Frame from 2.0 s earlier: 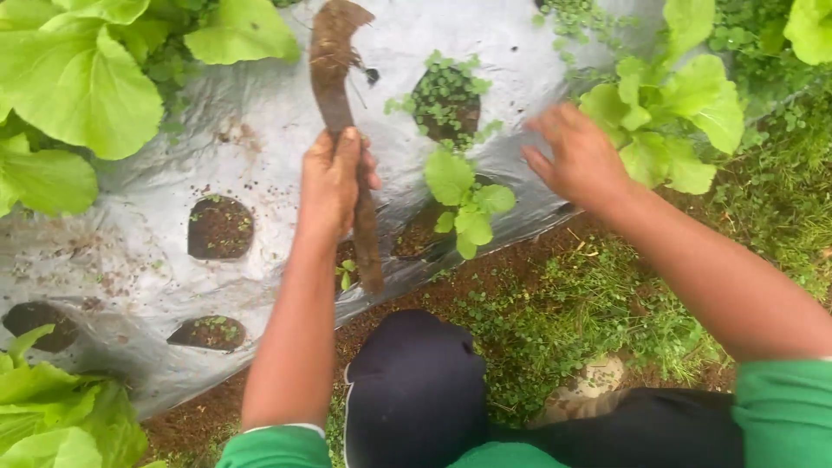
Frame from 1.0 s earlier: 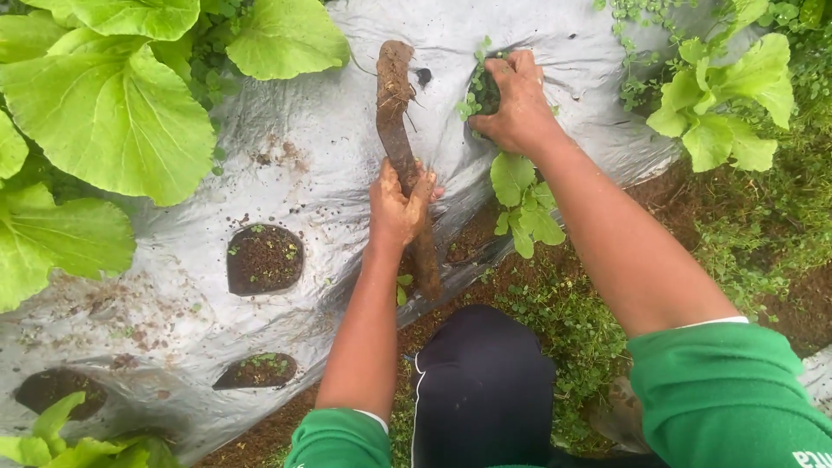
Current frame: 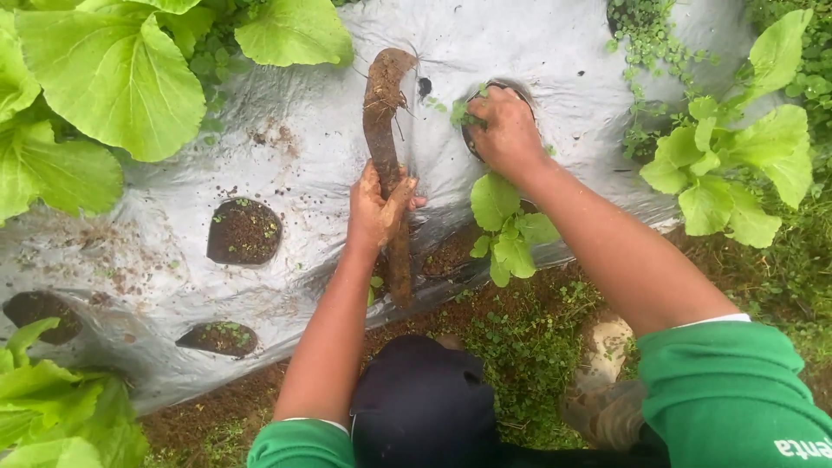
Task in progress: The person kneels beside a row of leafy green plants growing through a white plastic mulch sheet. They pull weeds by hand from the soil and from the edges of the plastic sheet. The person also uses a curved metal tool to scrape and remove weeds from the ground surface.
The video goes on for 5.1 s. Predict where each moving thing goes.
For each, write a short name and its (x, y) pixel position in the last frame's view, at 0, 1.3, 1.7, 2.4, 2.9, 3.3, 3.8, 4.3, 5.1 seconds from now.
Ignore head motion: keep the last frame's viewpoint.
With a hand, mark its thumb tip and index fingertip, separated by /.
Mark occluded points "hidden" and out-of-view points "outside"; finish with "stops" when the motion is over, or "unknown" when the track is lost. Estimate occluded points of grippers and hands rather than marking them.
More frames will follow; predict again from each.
small-leaved weed clump: (465, 112) (510, 105) (485, 128) (491, 124) (482, 124) (480, 124) (488, 116) (469, 123) (489, 120)
right hand: (467, 128)/(465, 112) (519, 134)/(506, 130) (513, 169)/(499, 154) (498, 177)/(499, 148) (506, 155)/(521, 153) (509, 152)/(515, 156) (509, 144)/(498, 138) (494, 153)/(510, 160) (494, 163)/(486, 131)

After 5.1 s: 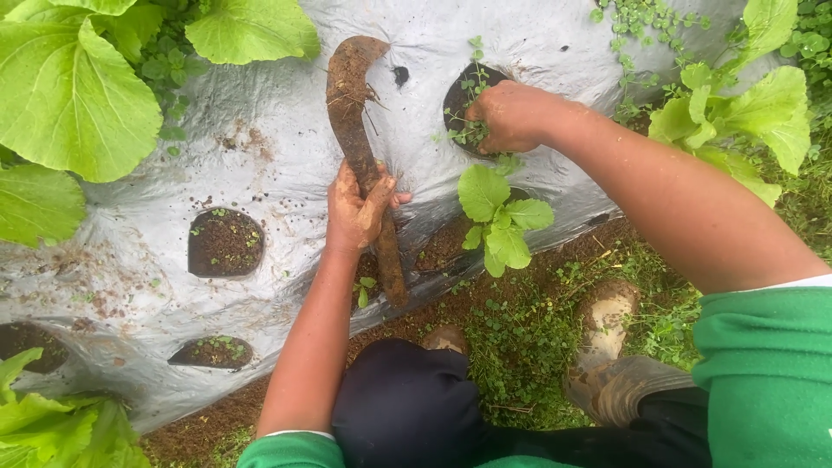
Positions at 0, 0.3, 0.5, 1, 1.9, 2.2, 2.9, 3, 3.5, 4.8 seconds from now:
rusty curved sickle: (361, 161) (361, 162) (364, 166) (411, 126) (542, 40) (545, 40) (548, 32) stops
small-leaved weed clump: (472, 107) (496, 95) (578, 121) hidden hidden hidden hidden hidden hidden hidden
small-leaved weed clump: (641, 20) (641, 20) (641, 20) (641, 20) outside outside outside outside outside outside
left hand: (392, 180)/(381, 171) (392, 179)/(382, 167) (393, 178)/(379, 158) (446, 137)/(427, 120) (579, 43)/(552, 38) (588, 48)/(559, 30) (590, 43)/(561, 30) (589, 43)/(563, 29) (586, 45)/(558, 31) (586, 44)/(552, 25)
right hand: (482, 150)/(470, 116) (501, 125)/(492, 95) (569, 153)/(559, 129) (703, 301)/(696, 274) outside outside outside outside outside outside

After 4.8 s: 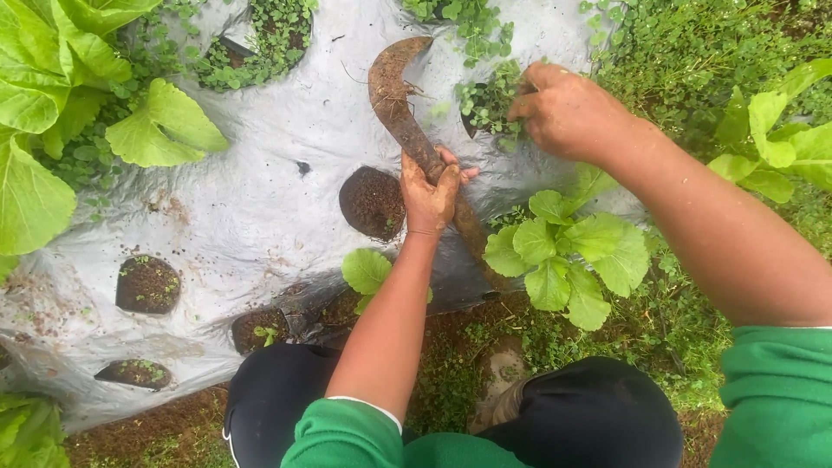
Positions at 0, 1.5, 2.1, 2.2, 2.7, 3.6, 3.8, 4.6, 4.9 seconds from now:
rusty curved sickle: (420, 148) (423, 153) (424, 152) (424, 152) (421, 156) (465, 182) (471, 166) (480, 165) (480, 165)
small-leaved weed clump: (491, 99) (480, 63) (472, 61) (476, 64) (644, 169) hidden hidden hidden hidden
left hand: (456, 163)/(432, 142) (455, 163)/(433, 143) (455, 165)/(432, 140) (455, 165)/(433, 142) (453, 164)/(432, 147) (483, 174)/(483, 178) (485, 151)/(481, 173) (494, 123)/(460, 118) (604, 192)/(585, 136)
right hand: (532, 122)/(509, 110) (517, 101)/(499, 82) (488, 109)/(482, 105) (491, 111)/(484, 95) (616, 198)/(642, 195) (628, 320)/(625, 307) (624, 328)/(617, 317) (658, 306)/(664, 298) (666, 260)/(668, 246)

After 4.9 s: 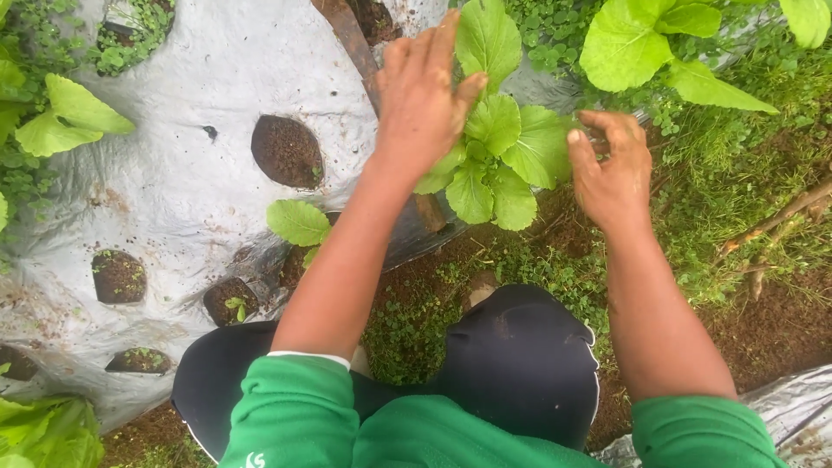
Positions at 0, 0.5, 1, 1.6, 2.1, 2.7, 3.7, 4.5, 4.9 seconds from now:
thin weed tuft with roots: hidden (439, 126) (439, 126) (439, 126) (427, 161) (606, 55) hidden hidden hidden
small grassy weed tuft: hidden hidden hidden hidden hidden hidden (479, 177) (480, 172) (511, 156)
left hand: (484, 73)/(447, 15) (488, 192)/(503, 185) (479, 214)/(485, 207) (506, 202)/(510, 199) (521, 200)/(521, 200) (522, 245)/(524, 239) (476, 134)/(506, 117) (480, 145)/(479, 131) (482, 146)/(464, 149)
right hand: (575, 133)/(580, 120) (555, 115)/(541, 106) (495, 126)/(486, 121) (480, 105)/(470, 105) (447, 149)/(431, 147) (562, 61)/(567, 70) (465, 194)/(493, 139) (482, 191)/(492, 141) (501, 169)/(499, 158)

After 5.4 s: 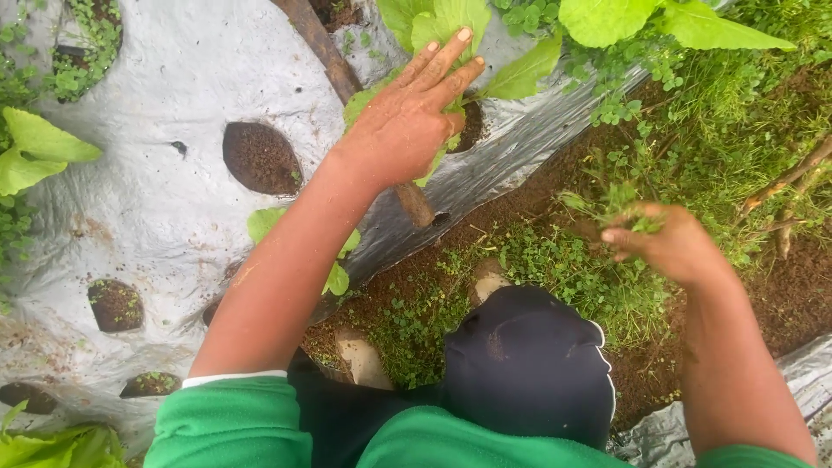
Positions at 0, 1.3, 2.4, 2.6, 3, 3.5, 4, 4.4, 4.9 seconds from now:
left hand: (448, 130)/(445, 131) outside outside outside outside outside outside outside outside
right hand: (606, 239)/(616, 229) outside outside outside outside outside outside outside outside

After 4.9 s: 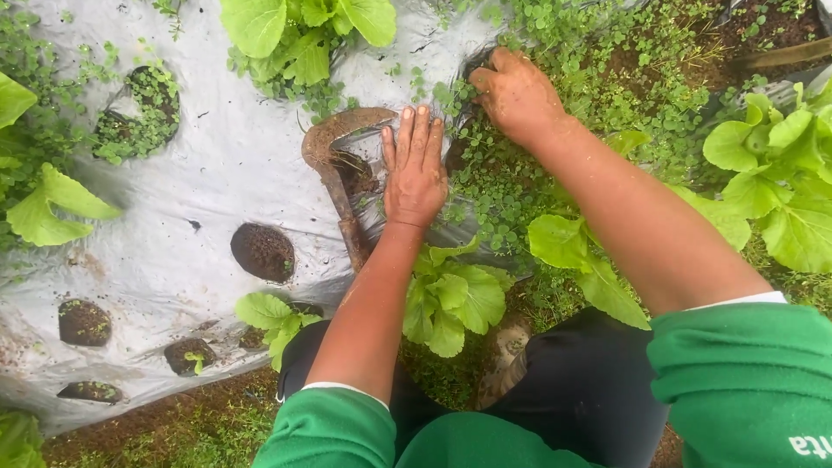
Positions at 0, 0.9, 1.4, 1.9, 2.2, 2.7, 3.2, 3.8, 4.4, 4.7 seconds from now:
leafy weed tuft: hidden hidden hidden hidden (581, 19) (584, 31) (609, 27) (659, 20) hidden hidden
right hand: (482, 89)/(482, 91) (524, 99)/(502, 68) (523, 144)/(511, 154) (491, 99)/(520, 78) (551, 50)/(534, 38) (549, 83)/(557, 55) (581, 68)/(600, 46) (639, 40)/(644, 30) (567, 116)/(547, 102) (535, 96)/(559, 46)

